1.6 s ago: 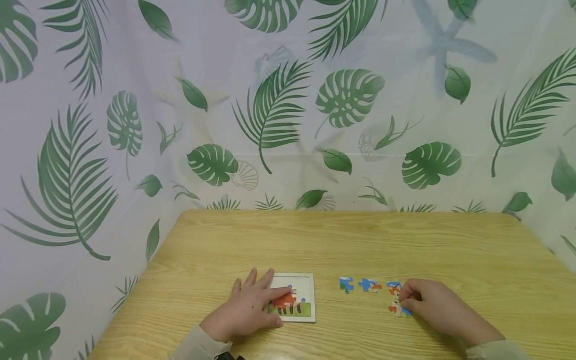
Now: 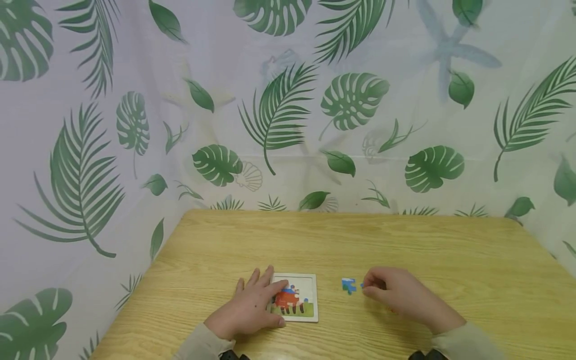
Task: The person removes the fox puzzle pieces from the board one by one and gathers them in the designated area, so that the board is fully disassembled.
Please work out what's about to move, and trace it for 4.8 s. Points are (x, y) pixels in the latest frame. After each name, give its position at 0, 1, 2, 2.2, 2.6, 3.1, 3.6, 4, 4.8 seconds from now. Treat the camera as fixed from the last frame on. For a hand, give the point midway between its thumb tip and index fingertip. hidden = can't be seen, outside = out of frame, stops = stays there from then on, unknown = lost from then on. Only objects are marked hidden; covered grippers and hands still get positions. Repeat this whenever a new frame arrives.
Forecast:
puzzle piece with orange fox back and blue sky: (291, 295) (291, 295) (293, 296) (293, 296) (293, 297) (292, 296) (292, 295) (295, 294) (318, 289)
right hand: (365, 282) (309, 282) (301, 285) (301, 285) (301, 285) (301, 284) (302, 278) (305, 274) (327, 270)

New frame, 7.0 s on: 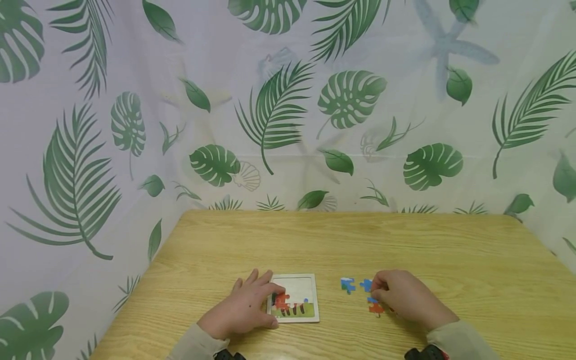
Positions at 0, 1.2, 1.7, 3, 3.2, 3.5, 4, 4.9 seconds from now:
right hand: (374, 286) (372, 282) (361, 280) (308, 281) (302, 281) (293, 284) stops

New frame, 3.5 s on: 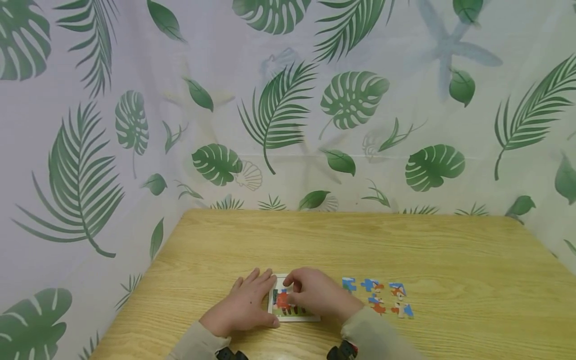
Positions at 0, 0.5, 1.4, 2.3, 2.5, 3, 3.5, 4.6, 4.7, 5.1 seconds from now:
puzzle piece with orange fox tail and dark green edge: (281, 298) (281, 298) (281, 299) (281, 297) (281, 298) (282, 294) (303, 288) (351, 300) stops
right hand: (294, 284) (292, 287) (293, 287) (293, 283) (294, 282) (295, 278) (316, 273) (358, 285) stops

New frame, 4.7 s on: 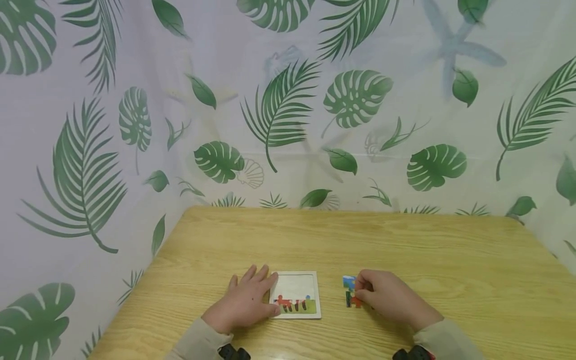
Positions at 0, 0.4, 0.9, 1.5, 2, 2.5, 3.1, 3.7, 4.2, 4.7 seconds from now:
right hand: (360, 283) (359, 286) (359, 288) (358, 286) (348, 283) (329, 284) (313, 294) (313, 295) (312, 294) (315, 289)

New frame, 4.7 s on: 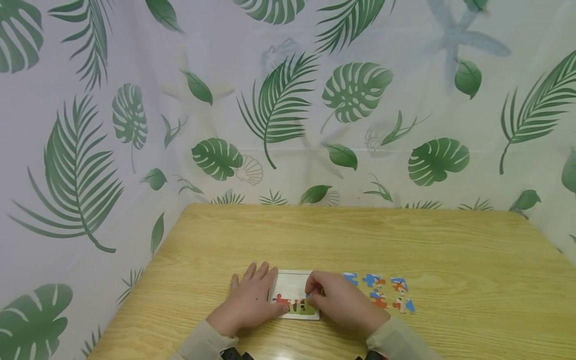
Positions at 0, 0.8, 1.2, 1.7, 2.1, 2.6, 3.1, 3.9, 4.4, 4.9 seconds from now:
green grass corner puzzle piece: (309, 305) (340, 297) (355, 299) (388, 308) (408, 321) (416, 332) stops
right hand: (315, 286) (343, 276) (359, 278) (386, 285) (403, 297) (410, 307) (408, 308) (408, 307) (405, 306) (391, 298)

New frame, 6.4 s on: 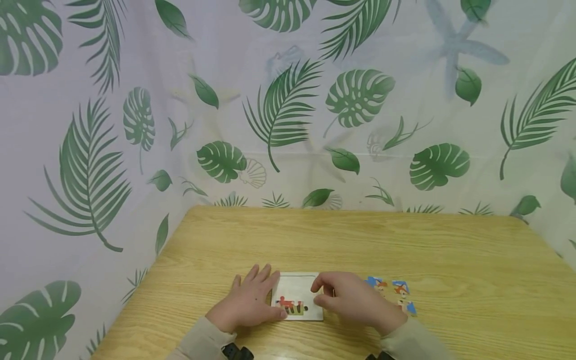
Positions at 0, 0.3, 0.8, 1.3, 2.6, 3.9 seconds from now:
puzzle piece with fox legs on grass: (299, 308) (299, 308) (297, 308) (297, 309) (296, 308) (319, 300)
right hand: (319, 286) (310, 287) (307, 296) (307, 298) (306, 295) (330, 286)

